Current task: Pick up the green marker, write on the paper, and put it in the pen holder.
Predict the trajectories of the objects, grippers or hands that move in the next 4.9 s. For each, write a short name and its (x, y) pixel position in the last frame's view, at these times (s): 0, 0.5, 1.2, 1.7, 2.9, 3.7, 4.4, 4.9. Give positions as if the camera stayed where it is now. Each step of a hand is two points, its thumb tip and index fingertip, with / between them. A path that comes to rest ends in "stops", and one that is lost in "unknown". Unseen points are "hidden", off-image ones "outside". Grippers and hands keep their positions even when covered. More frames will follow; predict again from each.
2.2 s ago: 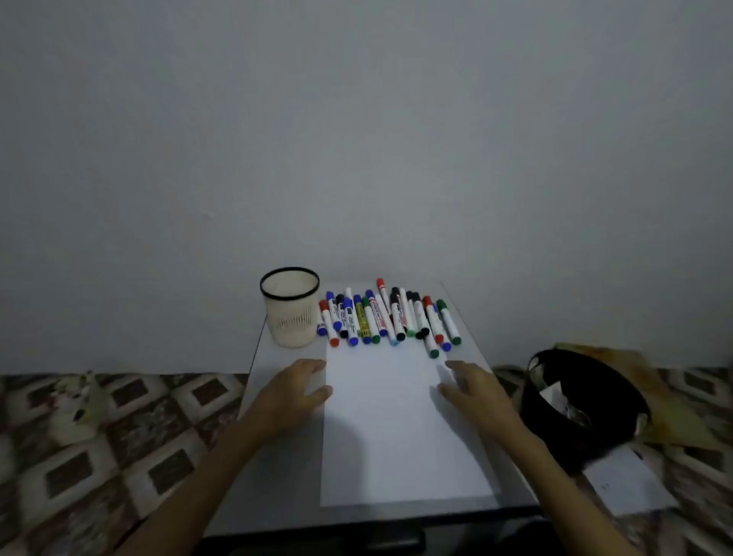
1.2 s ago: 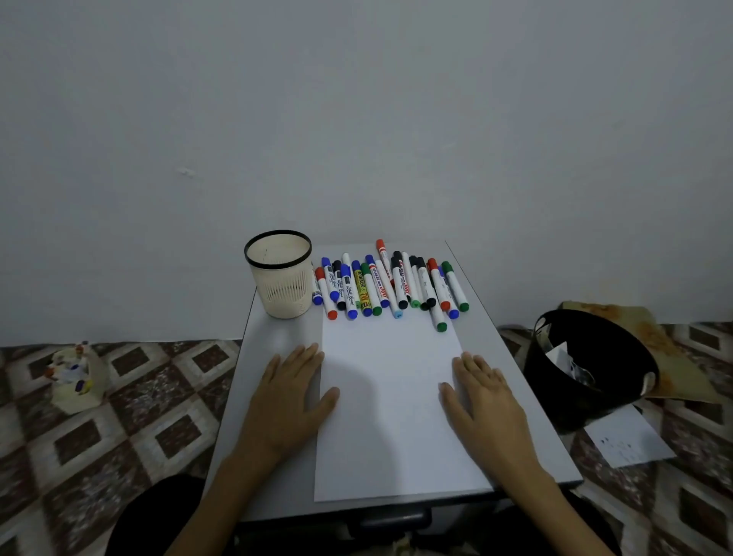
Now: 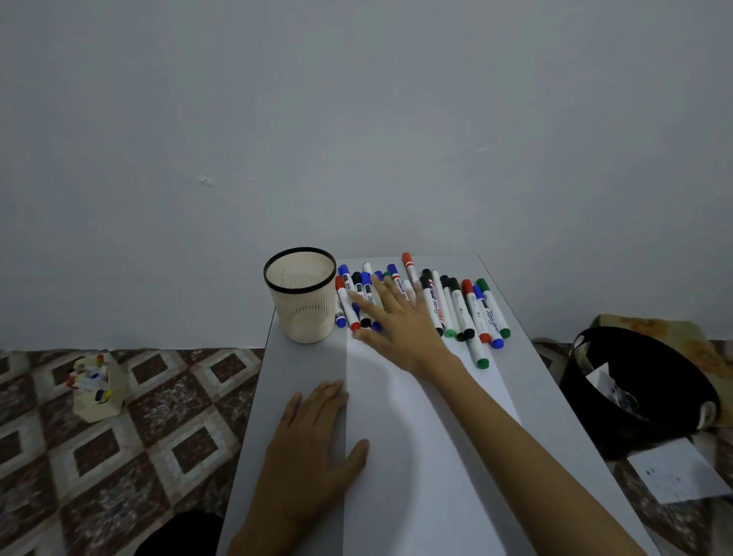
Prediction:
green marker: (494, 307) (494, 307) (498, 306) (517, 296) (434, 392) (396, 400) (394, 417) (495, 368)
left hand: (368, 439)/(348, 380) (367, 437)/(355, 378) (368, 441)/(366, 387) (374, 451)/(367, 393) (418, 410)/(424, 397) (382, 407)/(381, 375) (394, 430)/(390, 390) (384, 450)/(364, 381)
right hand: (356, 326)/(355, 288) (410, 328)/(409, 300) (500, 311)/(504, 306) (526, 308)/(525, 300) (411, 385)/(405, 397) (405, 402)/(400, 390) (399, 416)/(391, 404) (470, 355)/(484, 356)

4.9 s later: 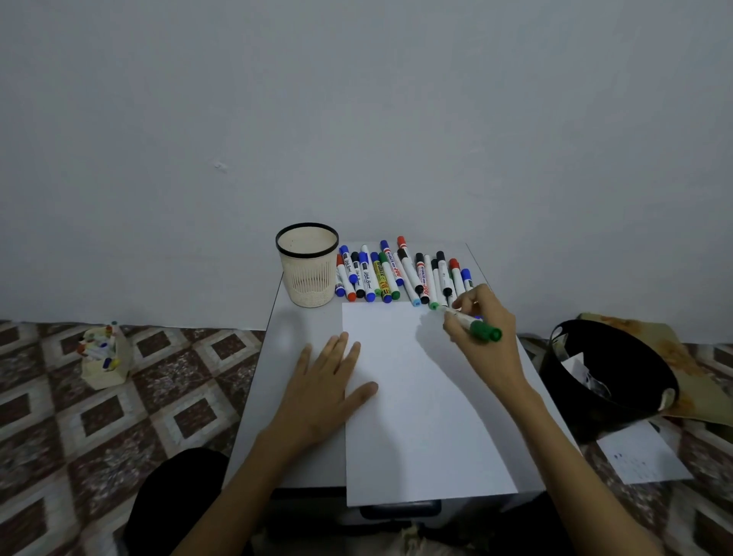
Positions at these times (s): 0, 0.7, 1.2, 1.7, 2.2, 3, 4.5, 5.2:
green marker: (467, 322) (390, 283) (379, 276) (378, 274) (376, 274) (378, 274) (377, 327) (404, 313)
left hand: (372, 384)/(358, 337) (363, 376)/(351, 333) (355, 370)/(346, 332) (353, 364)/(349, 336) (352, 364)/(346, 346) (354, 366)/(348, 337) (380, 336)/(383, 353) (365, 354)/(360, 349)
right hand: (449, 314)/(459, 313) (349, 289)/(360, 289) (345, 293)/(353, 286) (344, 295)/(353, 289) (345, 299)/(355, 291) (346, 298)/(359, 289) (360, 311)/(368, 317) (396, 282)/(402, 301)

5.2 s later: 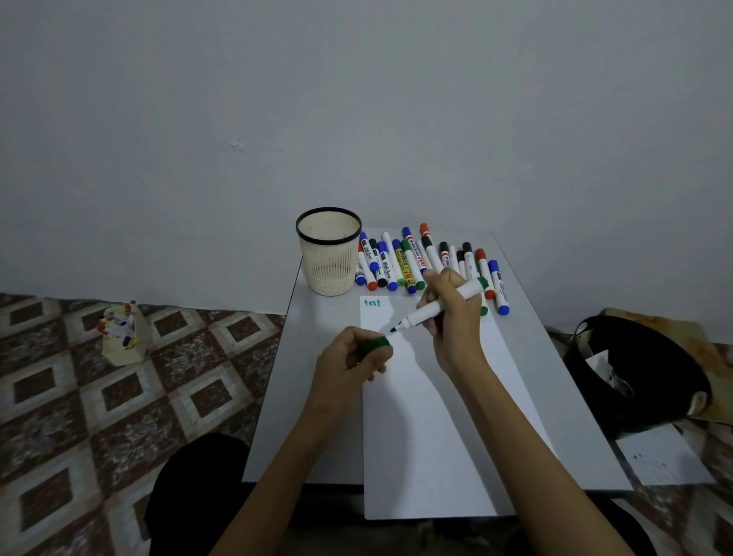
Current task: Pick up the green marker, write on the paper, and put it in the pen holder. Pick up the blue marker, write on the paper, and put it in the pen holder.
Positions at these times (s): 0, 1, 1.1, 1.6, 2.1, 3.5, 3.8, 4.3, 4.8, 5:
green marker: (434, 307) (408, 340) (404, 338) (371, 309) (353, 185) (319, 237) stops
blue marker: (498, 287) (498, 287) (498, 287) (498, 287) (498, 287) (497, 281) (505, 259) (375, 322) (367, 322) (372, 319)
left hand: (390, 349)/(384, 343) (397, 355)/(387, 339) (387, 350)/(384, 335) (355, 316)/(348, 300) (350, 346)/(335, 308) (349, 344)/(334, 313) (349, 342)/(333, 311) (356, 339)/(355, 320) (354, 335)/(358, 324) (360, 340)/(359, 318)
right hand: (424, 273)/(431, 294) (399, 316)/(406, 330) (399, 304)/(400, 325) (362, 322)/(365, 311) (345, 190)/(364, 138) (502, 290)/(504, 290) (506, 271)/(510, 261) (375, 318)/(372, 305) (355, 324)/(351, 324) (365, 314)/(363, 313)

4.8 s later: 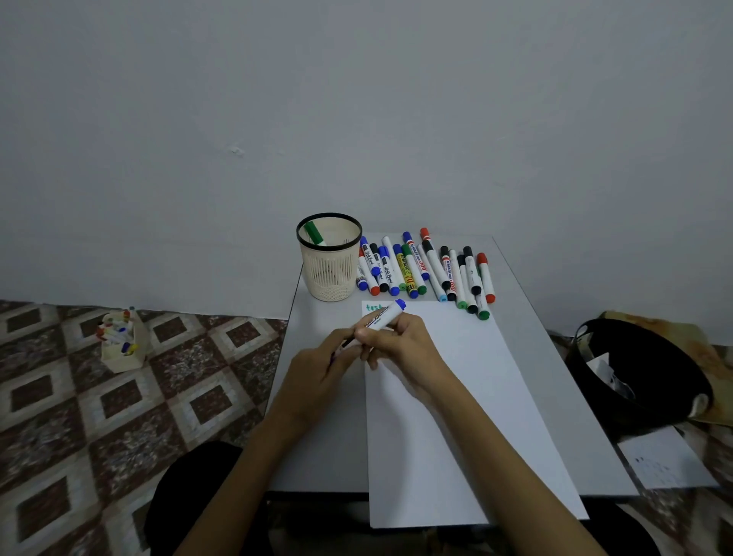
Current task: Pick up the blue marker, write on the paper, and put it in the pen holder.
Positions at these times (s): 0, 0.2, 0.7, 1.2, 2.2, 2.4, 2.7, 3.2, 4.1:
blue marker: (370, 328) (375, 324) (416, 282) (402, 284) (400, 284) (399, 283) (403, 283) (410, 280) (414, 302)
left hand: (357, 341)/(361, 329) (364, 345)/(361, 324) (371, 367)/(369, 339) (372, 366)/(367, 340) (372, 366)/(369, 339) (372, 366)/(368, 339) (372, 367)/(369, 338) (372, 366)/(368, 337) (346, 352)/(349, 337)
right hand: (358, 329)/(354, 329) (368, 319)/(365, 318) (380, 281)/(392, 283) (370, 293)/(380, 291) (371, 295)/(381, 291) (370, 296)/(382, 292) (374, 294)/(387, 290) (378, 291)/(392, 289) (399, 302)/(398, 296)

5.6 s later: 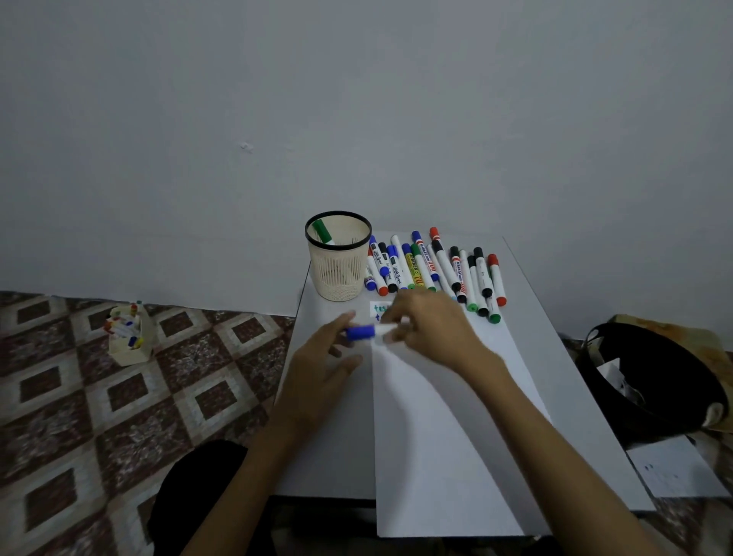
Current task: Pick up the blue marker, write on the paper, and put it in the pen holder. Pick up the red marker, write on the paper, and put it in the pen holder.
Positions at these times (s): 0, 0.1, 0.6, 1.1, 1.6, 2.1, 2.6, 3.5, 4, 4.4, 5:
blue marker: (384, 330) (394, 270) (345, 231) (337, 236) stops
red marker: (497, 280) (497, 280) (497, 280) (497, 280) (516, 255) (384, 324) (382, 329) (445, 286) (420, 290) (412, 294) (410, 293)
left hand: (364, 353)/(356, 313) (368, 356)/(352, 310) (368, 363)/(369, 328) (371, 364)/(370, 327) (371, 364)/(369, 325) (365, 345)/(361, 318) (364, 350)/(368, 341) (373, 364)/(376, 345) stops
right hand: (380, 328)/(377, 317) (393, 274)/(392, 261) (341, 222)/(343, 205) (510, 276)/(508, 274) (518, 265)/(522, 258) (380, 324)/(378, 321) (360, 336)/(366, 328) (422, 274)/(425, 275) (381, 298)/(398, 298) (376, 306)/(387, 303) (377, 308)/(387, 304)

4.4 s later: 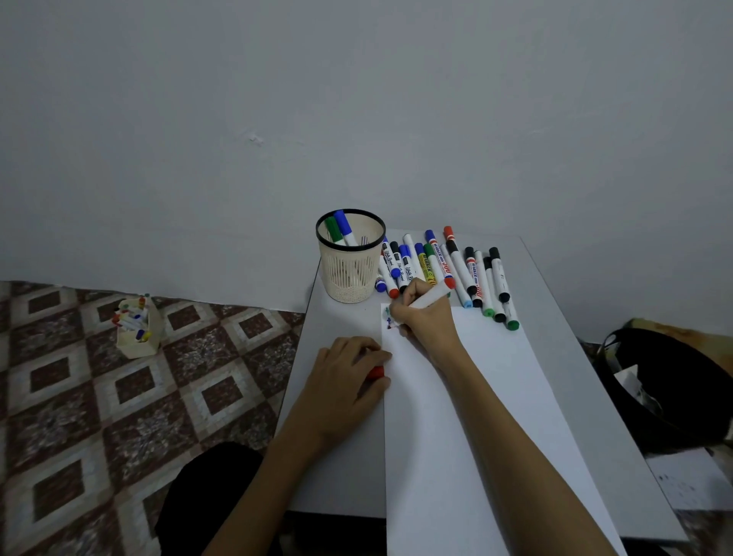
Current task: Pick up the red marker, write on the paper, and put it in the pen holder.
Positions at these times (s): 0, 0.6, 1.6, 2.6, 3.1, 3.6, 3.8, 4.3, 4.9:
red marker: (427, 298) (425, 297) (436, 296) (439, 301) (426, 341) (392, 351) (386, 351) (381, 355) (388, 180)
left hand: (386, 376)/(386, 355) (388, 377)/(387, 354) (388, 377)/(386, 354) (377, 363)/(379, 348) (370, 361)/(368, 338) (364, 361)/(364, 340) (361, 360)/(361, 341) (366, 364)/(364, 341) (379, 372)/(380, 330)
right hand: (389, 309)/(400, 306) (390, 312)/(401, 308) (401, 306)/(414, 303) (428, 290)/(423, 290) (413, 329)/(415, 331) (395, 359)/(396, 345) (379, 360)/(381, 346) (378, 356)/(378, 348) (383, 178)/(407, 130)

